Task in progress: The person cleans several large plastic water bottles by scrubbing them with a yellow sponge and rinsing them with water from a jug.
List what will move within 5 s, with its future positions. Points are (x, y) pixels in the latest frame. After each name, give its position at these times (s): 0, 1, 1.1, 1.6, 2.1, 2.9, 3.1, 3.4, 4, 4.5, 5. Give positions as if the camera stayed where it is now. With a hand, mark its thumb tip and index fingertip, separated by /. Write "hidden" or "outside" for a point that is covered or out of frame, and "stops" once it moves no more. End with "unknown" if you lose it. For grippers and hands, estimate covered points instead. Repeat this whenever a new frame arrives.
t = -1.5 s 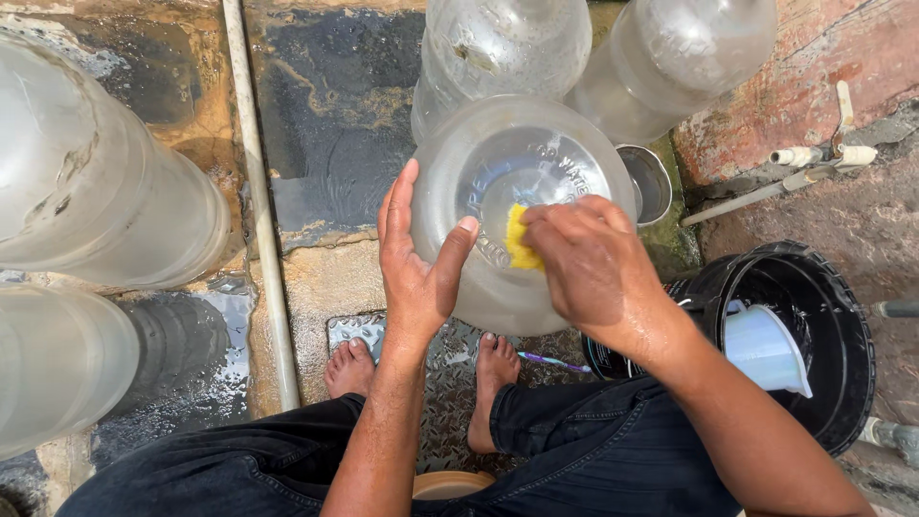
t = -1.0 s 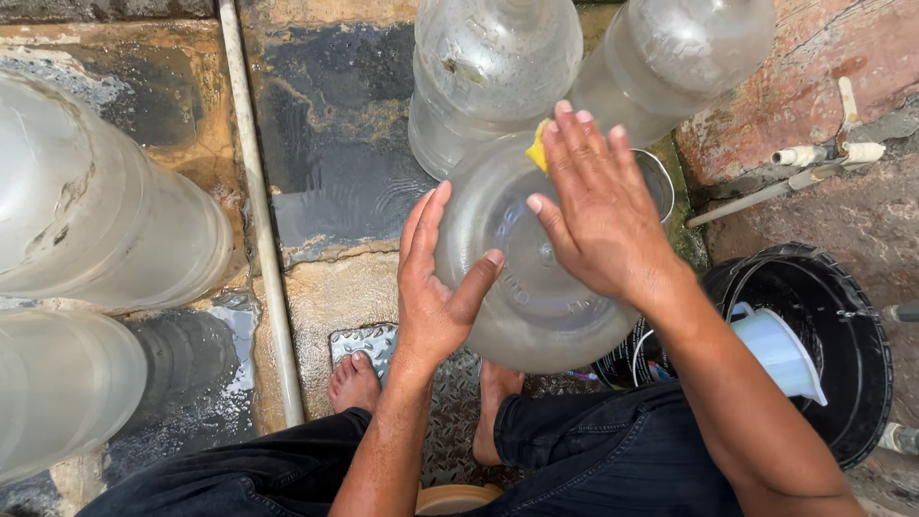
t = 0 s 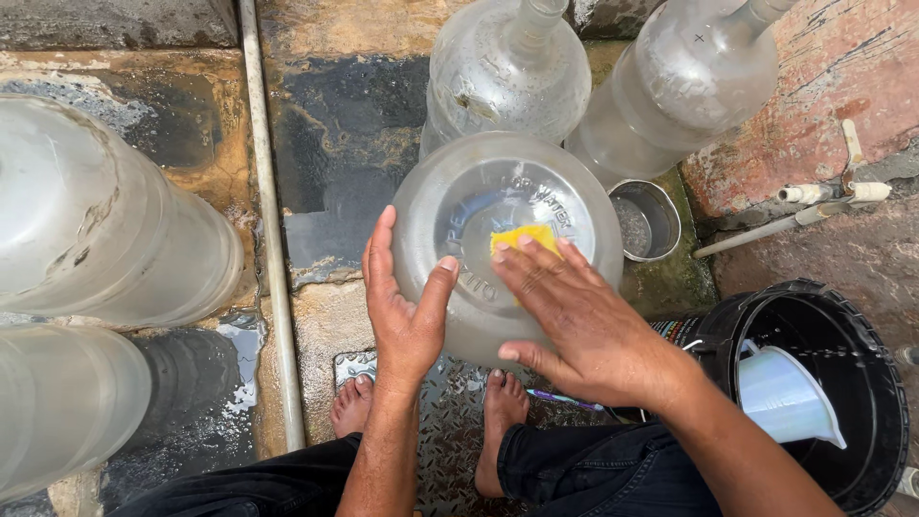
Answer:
large clear plastic water bottle: (505, 248) (509, 263) (526, 266) (521, 264) (510, 263) (535, 281) (521, 269) (523, 275) (507, 251) (504, 247) (505, 258)
yellow sponge: (526, 246) (552, 285) (568, 232) (581, 220) (538, 256) (482, 196) (608, 227) (533, 179) (512, 234) (510, 257) (528, 269)
left hand: (451, 268)/(395, 213) (445, 266)/(399, 211) (464, 272)/(420, 212) (456, 262)/(410, 211) (453, 269)/(403, 218) (467, 282)/(423, 224) (457, 269)/(410, 216) (457, 274)/(414, 223) (443, 258)/(441, 226) (454, 269)/(438, 237) (461, 272)/(445, 239)
right hand: (501, 351)/(500, 258) (527, 354)/(529, 257) (525, 316)/(544, 217) (547, 287)/(569, 201) (542, 287)/(521, 253) (479, 288)/(481, 196) (566, 314)/(593, 223) (484, 279)/(514, 181) (492, 322)/(508, 234) (504, 306)/(525, 237) (501, 310)/(524, 251)

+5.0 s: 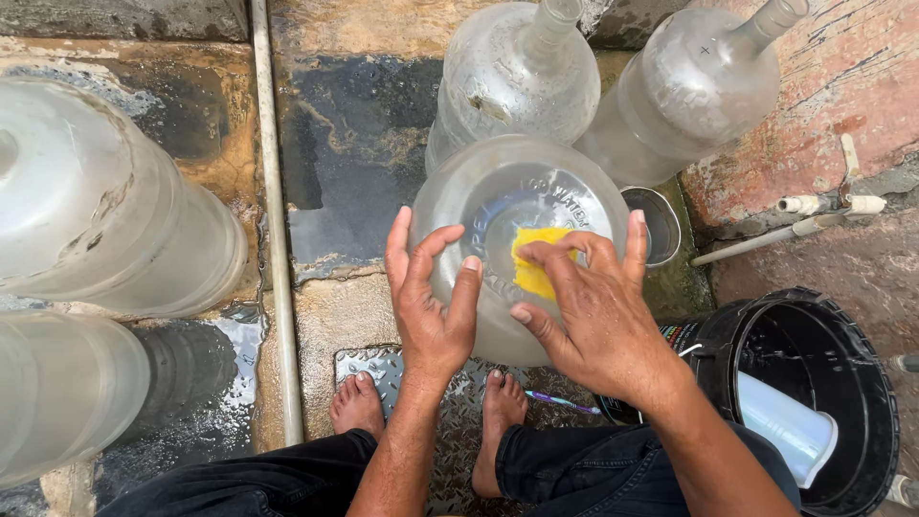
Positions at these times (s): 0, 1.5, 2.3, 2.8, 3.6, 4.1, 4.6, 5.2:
large clear plastic water bottle: (520, 250) (539, 260) (518, 234) (573, 270) (548, 252) (570, 277) (576, 272) (555, 256)
yellow sponge: (544, 260) (573, 206) (538, 326) (491, 214) (548, 347) (502, 208) (562, 223) (541, 139)
left hand: (475, 262)/(460, 229) (492, 273)/(482, 240) (440, 248)/(433, 212) (515, 272)/(440, 204) (480, 257)/(440, 209) (511, 284)/(460, 221) (516, 250)/(482, 195) (540, 157)/(516, 101)
right hand: (517, 300)/(539, 243) (542, 274)/(569, 195) (525, 419)/(548, 317) (492, 298)/(489, 206) (564, 450)/(547, 338) (486, 283)/(495, 198) (560, 290)/(572, 203) (606, 224)/(629, 164)

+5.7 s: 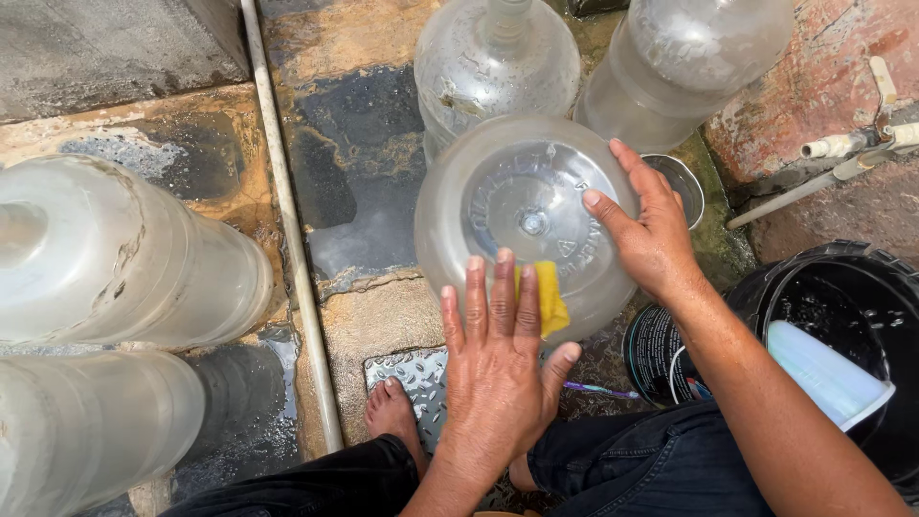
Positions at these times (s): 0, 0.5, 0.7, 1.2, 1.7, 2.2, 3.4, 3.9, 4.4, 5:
large clear plastic water bottle: (527, 230) (495, 305) (502, 317) (481, 335) (478, 311) (471, 306) (523, 332) (519, 339) (484, 324) (489, 338)
yellow sponge: (541, 299) (526, 203) (551, 211) (554, 226) (502, 196) (406, 206) (523, 219) (517, 234) (444, 228) (454, 223)
left hand: (565, 343)/(511, 270) (535, 219)/(515, 154) (541, 214)/(521, 160) (551, 240)/(536, 181) (504, 221)/(478, 161) (409, 201)/(389, 213) (513, 248)/(491, 186) (519, 268)/(504, 199) (468, 252)/(431, 196) (470, 250)/(450, 198)
right hand: (588, 202)/(615, 147) (537, 269)/(572, 169) (542, 275)/(609, 156) (519, 299)/(557, 210) (530, 304)/(559, 206) (528, 307)/(566, 217) (545, 276)/(571, 200) (521, 285)/(550, 195) (533, 315)/(582, 196) (525, 300)/(587, 190)

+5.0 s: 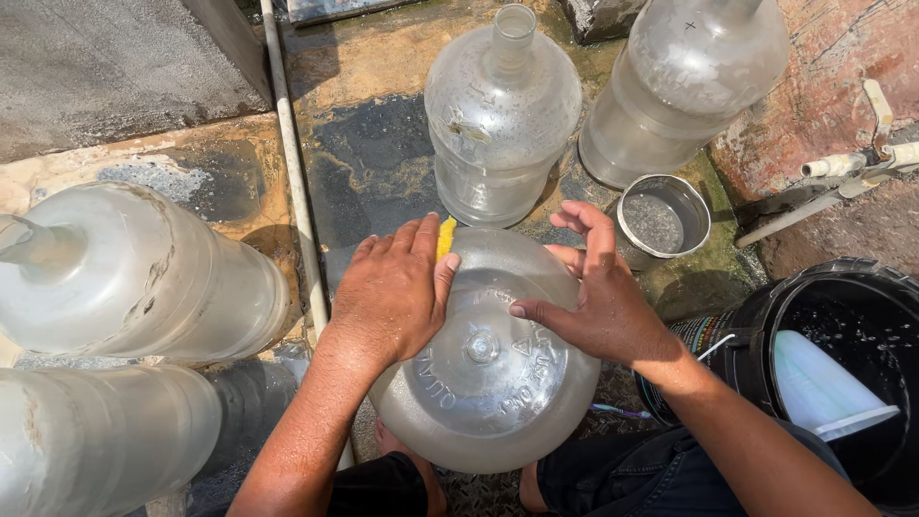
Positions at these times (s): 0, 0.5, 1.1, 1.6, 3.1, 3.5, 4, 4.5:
large clear plastic water bottle: (481, 348) (444, 316) (448, 332) (409, 305) (500, 283) (484, 285) (477, 276) (453, 296)
yellow sponge: (444, 238) (406, 211) (518, 264) (446, 261) (494, 217) (511, 214) (491, 201) (459, 242)
translucent white plastic jug: (829, 388) (829, 388) (829, 388) (829, 388) (868, 342) (612, 256) (733, 197) (721, 416)
left hand: (459, 263)/(440, 215) (426, 232)/(401, 190) (493, 292)/(493, 226) (443, 302)/(440, 237) (487, 234)/(488, 204) (506, 228)/(504, 199) (492, 225)/(487, 196) (453, 266)/(466, 244)
right hand: (515, 309)/(569, 201) (503, 344)/(542, 235) (508, 298)/(547, 223) (489, 330)/(523, 252) (916, 360)/outside (668, 215)/(634, 150) (824, 166)/(800, 98) (888, 339)/outside

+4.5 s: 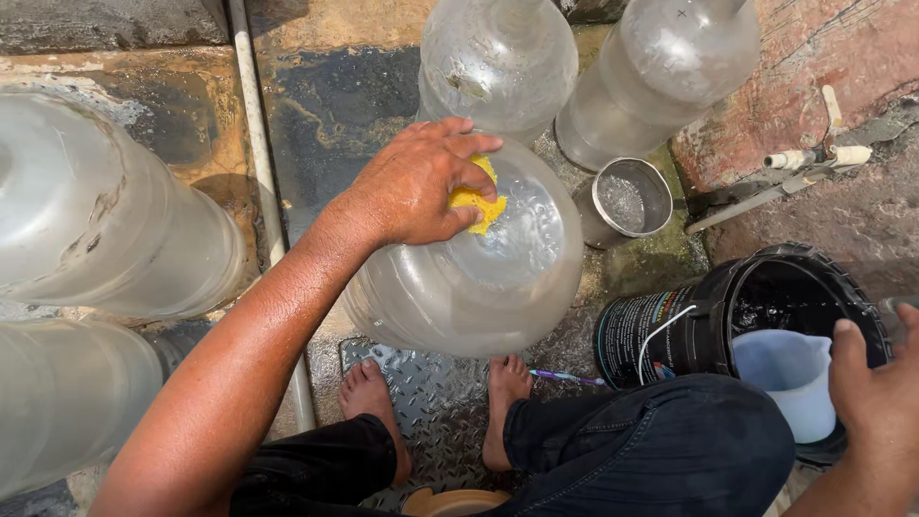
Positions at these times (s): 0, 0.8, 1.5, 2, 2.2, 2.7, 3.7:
large clear plastic water bottle: (467, 250) (428, 267) (437, 276) (443, 260) (437, 260) (449, 250) (430, 255)
yellow sponge: (478, 195) (423, 219) (397, 243) (443, 252) (483, 223) (395, 191) (433, 260)
left hand: (470, 219)/(485, 198) (379, 163)/(390, 143) (376, 191)/(392, 154) (384, 188)/(396, 147) (381, 198)/(394, 160) (393, 228)/(386, 145) (364, 219)/(362, 144)
right hand: (856, 319)/(908, 301) (443, 239)/(439, 164) (420, 262)/(400, 237) (463, 267)/(451, 255) (502, 229)/(488, 205) (420, 243)/(392, 205) (459, 273)/(439, 262)

